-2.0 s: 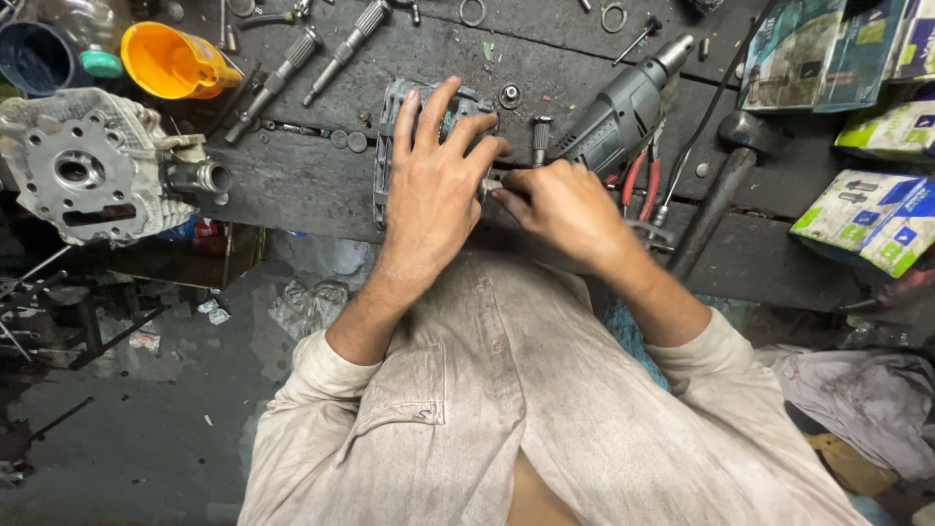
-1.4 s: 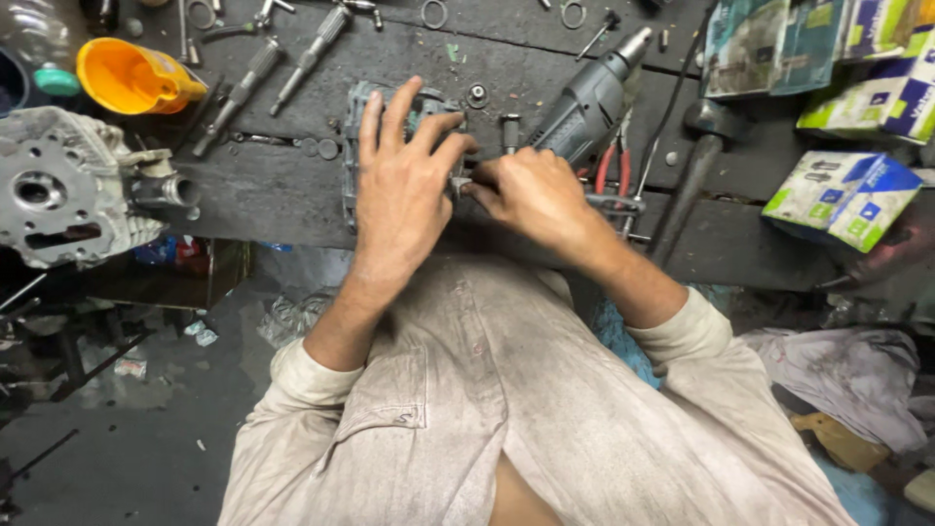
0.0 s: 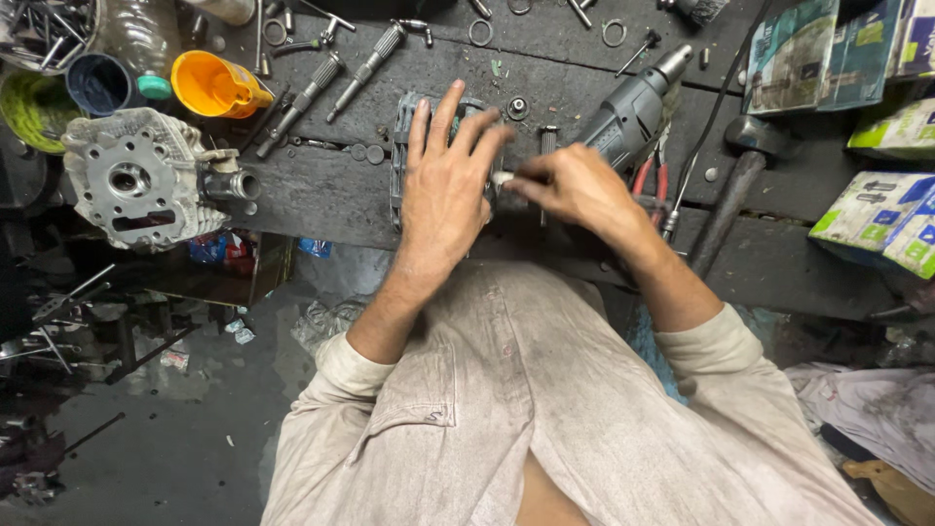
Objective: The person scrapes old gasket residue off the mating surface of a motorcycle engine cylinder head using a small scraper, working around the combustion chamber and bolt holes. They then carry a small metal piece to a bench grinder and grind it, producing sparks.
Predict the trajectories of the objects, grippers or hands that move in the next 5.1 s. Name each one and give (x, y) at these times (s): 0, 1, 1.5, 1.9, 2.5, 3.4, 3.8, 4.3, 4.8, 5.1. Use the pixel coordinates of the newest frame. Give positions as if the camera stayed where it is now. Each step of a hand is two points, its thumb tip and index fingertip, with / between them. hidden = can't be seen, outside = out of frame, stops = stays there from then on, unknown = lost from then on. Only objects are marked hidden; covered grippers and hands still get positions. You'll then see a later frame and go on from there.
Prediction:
grey finned cylinder head: (446, 164) (459, 170) (477, 170) (464, 169) (455, 166) (454, 167) (451, 168) (448, 168) (454, 169) (461, 169)
grey-handled scraper blade: (581, 194) (595, 199) (616, 185) (602, 204) (601, 196) (595, 191) (589, 209) (589, 200) (605, 179) (607, 174)
left hand: (473, 184)/(503, 126) (488, 178)/(504, 88) (506, 183)/(534, 92) (492, 179)/(513, 93) (484, 183)/(497, 95) (481, 179)/(504, 95) (480, 180)/(500, 97) (482, 178)/(498, 96) (487, 177)/(511, 98) (493, 178)/(521, 97)
right hand: (507, 189)/(511, 178) (515, 180)/(522, 174) (536, 164)/(547, 161) (522, 176)/(534, 177) (516, 176)/(533, 178) (519, 169)/(533, 170) (521, 173)/(526, 165) (507, 178)/(522, 178) (523, 170)/(539, 168) (536, 175)/(544, 164)

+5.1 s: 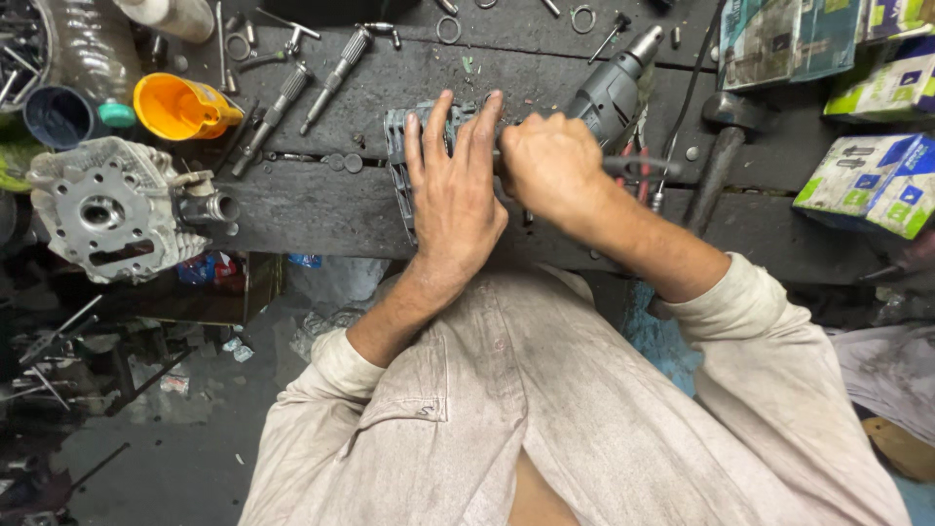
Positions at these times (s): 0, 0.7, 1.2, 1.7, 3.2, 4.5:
grey-handled scraper blade: (589, 162) (580, 178) (588, 164) (583, 117) (583, 159) (597, 164)
left hand: (475, 177)/(494, 94) (459, 182)/(476, 96) (454, 185)/(477, 99) (464, 186)/(497, 100) (460, 177)/(491, 100) (465, 180)/(510, 106)
right hand: (517, 169)/(525, 157) (500, 178)/(509, 167) (495, 193)/(511, 177) (519, 179)/(519, 154) (520, 183)/(520, 177) (522, 178)/(531, 173)

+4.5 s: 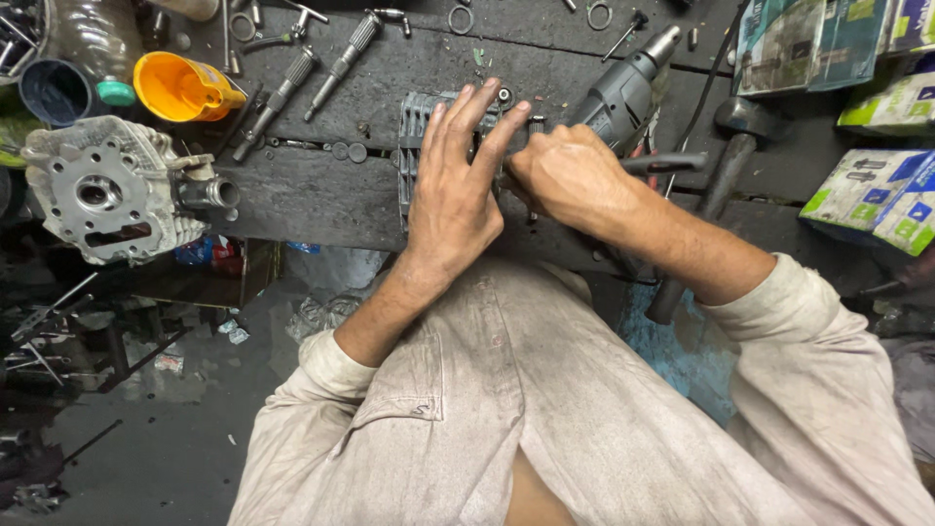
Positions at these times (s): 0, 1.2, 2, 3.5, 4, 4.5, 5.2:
grey finned cylinder head: (450, 164) (457, 158) (473, 158) (454, 153) (461, 153) (455, 152) (455, 159)
grey-handled scraper blade: (605, 165) (604, 170) (608, 185) (603, 174) (606, 165) (606, 169) (573, 216)
left hand: (470, 176)/(521, 103) (481, 191)/(511, 144) (489, 195)/(519, 168) (468, 193)/(487, 168) (482, 188)/(490, 139) (473, 183)/(486, 143) (472, 182)/(479, 133)
right hand: (529, 176)/(537, 171) (510, 185)/(541, 171) (518, 198)/(536, 182) (509, 192)/(516, 180) (526, 194)/(537, 173) (506, 170)/(519, 156) (508, 196)/(509, 189)

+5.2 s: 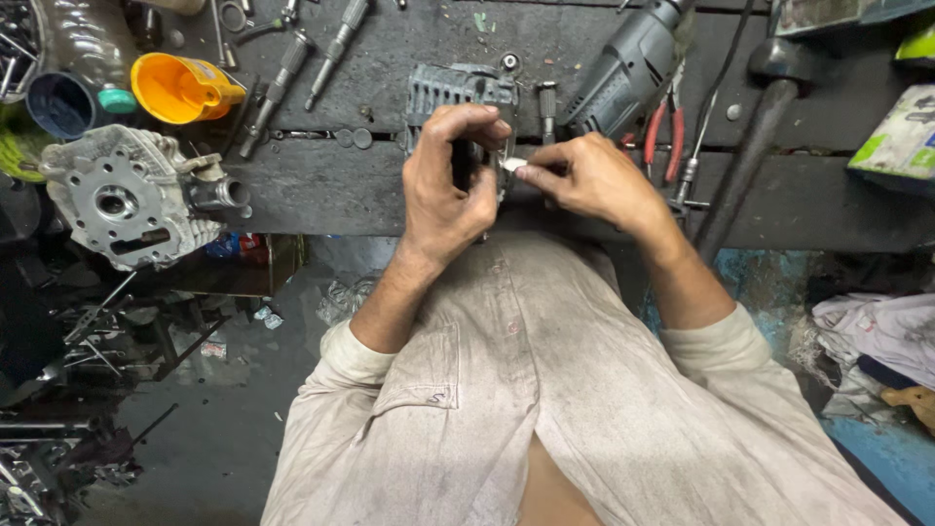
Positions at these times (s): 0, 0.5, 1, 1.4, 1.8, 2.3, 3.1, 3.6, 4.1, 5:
grey-handled scraper blade: (592, 187) (603, 175) (607, 182) (609, 173) (608, 181) (611, 177) (613, 170) (607, 155) (600, 168) (592, 169)
left hand: (481, 161)/(483, 110) (479, 160)/(488, 115) (479, 162)/(493, 124) (479, 162)/(492, 122) (484, 168)/(508, 131) (474, 175)/(504, 149) (474, 176)/(500, 158) (475, 178)/(501, 159) (476, 152)/(491, 114) (472, 156)/(494, 113)
right hand: (521, 171)/(522, 162) (520, 155)/(533, 148) (516, 166)/(525, 158) (520, 164)/(530, 152) (522, 159)/(530, 145) (516, 161)/(528, 150) (520, 160)/(533, 149) (525, 140)/(542, 132) (513, 165)/(523, 152) (509, 151)/(518, 145)

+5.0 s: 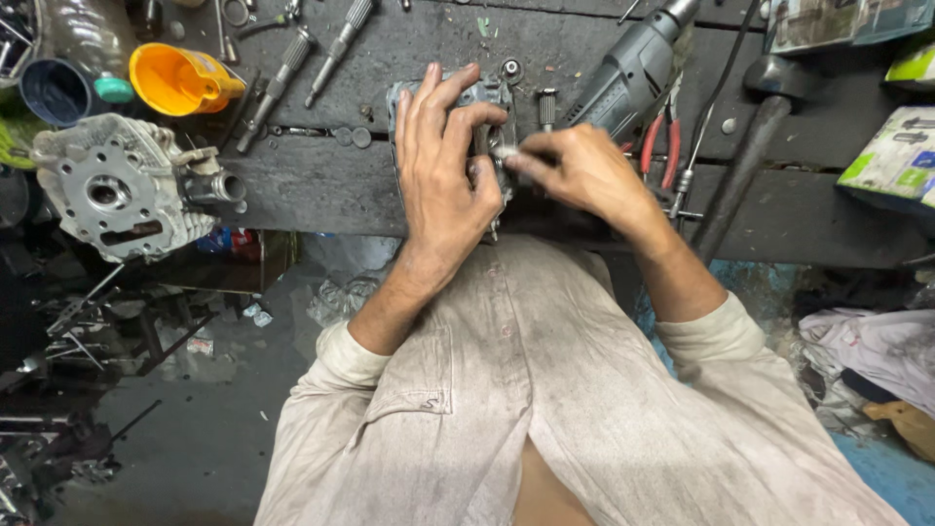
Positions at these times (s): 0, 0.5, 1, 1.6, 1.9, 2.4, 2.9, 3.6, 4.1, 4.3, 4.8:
grey-handled scraper blade: (589, 177) (589, 170) (600, 166) (573, 184) (575, 102) (585, 136) (609, 133) (600, 125) (608, 113) (599, 129) (601, 118)
left hand: (472, 159)/(494, 117) (459, 158)/(485, 109) (397, 142)/(404, 105) (446, 224)/(424, 193) (383, 170)/(367, 160) (396, 170)/(385, 158) (417, 183)/(408, 169) (427, 203)/(420, 184) (416, 205)/(411, 189) (411, 201)/(404, 188) (403, 192)/(391, 181)
right hand: (508, 156)/(517, 151) (502, 164)/(519, 162) (512, 182)/(521, 164) (501, 183)/(503, 160) (487, 122)/(490, 105) (505, 158)/(507, 144) (522, 178)/(527, 159) (518, 148)/(525, 134) (530, 131)/(554, 114) (523, 152)/(543, 135) (504, 127)/(523, 115)

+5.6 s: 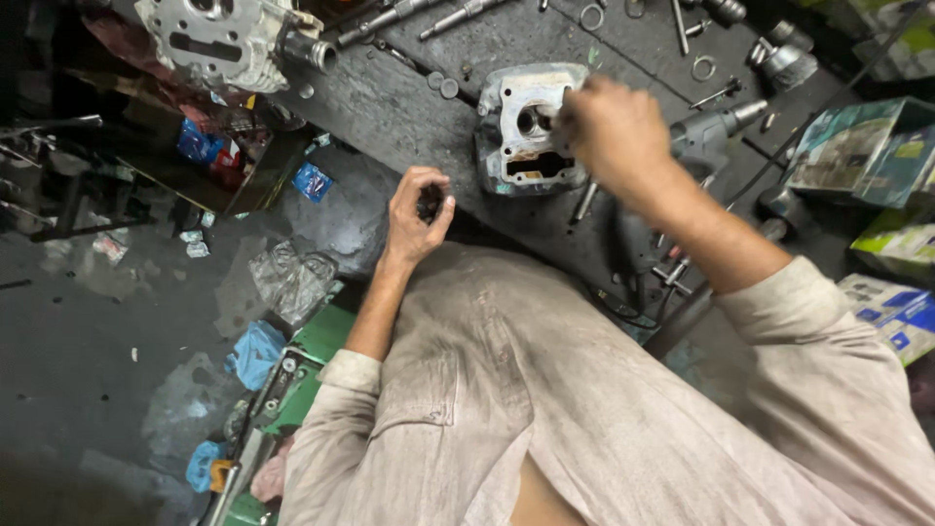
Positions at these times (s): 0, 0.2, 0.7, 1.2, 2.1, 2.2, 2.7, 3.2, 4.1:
grey-handled scraper blade: (625, 143) (628, 137) (643, 135) (402, 177) (58, 311) (37, 335) outside outside outside
left hand: (457, 187)/(448, 169) (450, 211)/(440, 194) (425, 230)/(413, 218) (352, 227)/(338, 209) (37, 334)/outside (29, 350)/outside outside outside outside
right hand: (570, 121)/(573, 113) (560, 122)/(575, 113) (558, 130)/(578, 118) (381, 194)/(388, 187) (67, 303)/(64, 299) (59, 322)/(66, 323) outside outside outside

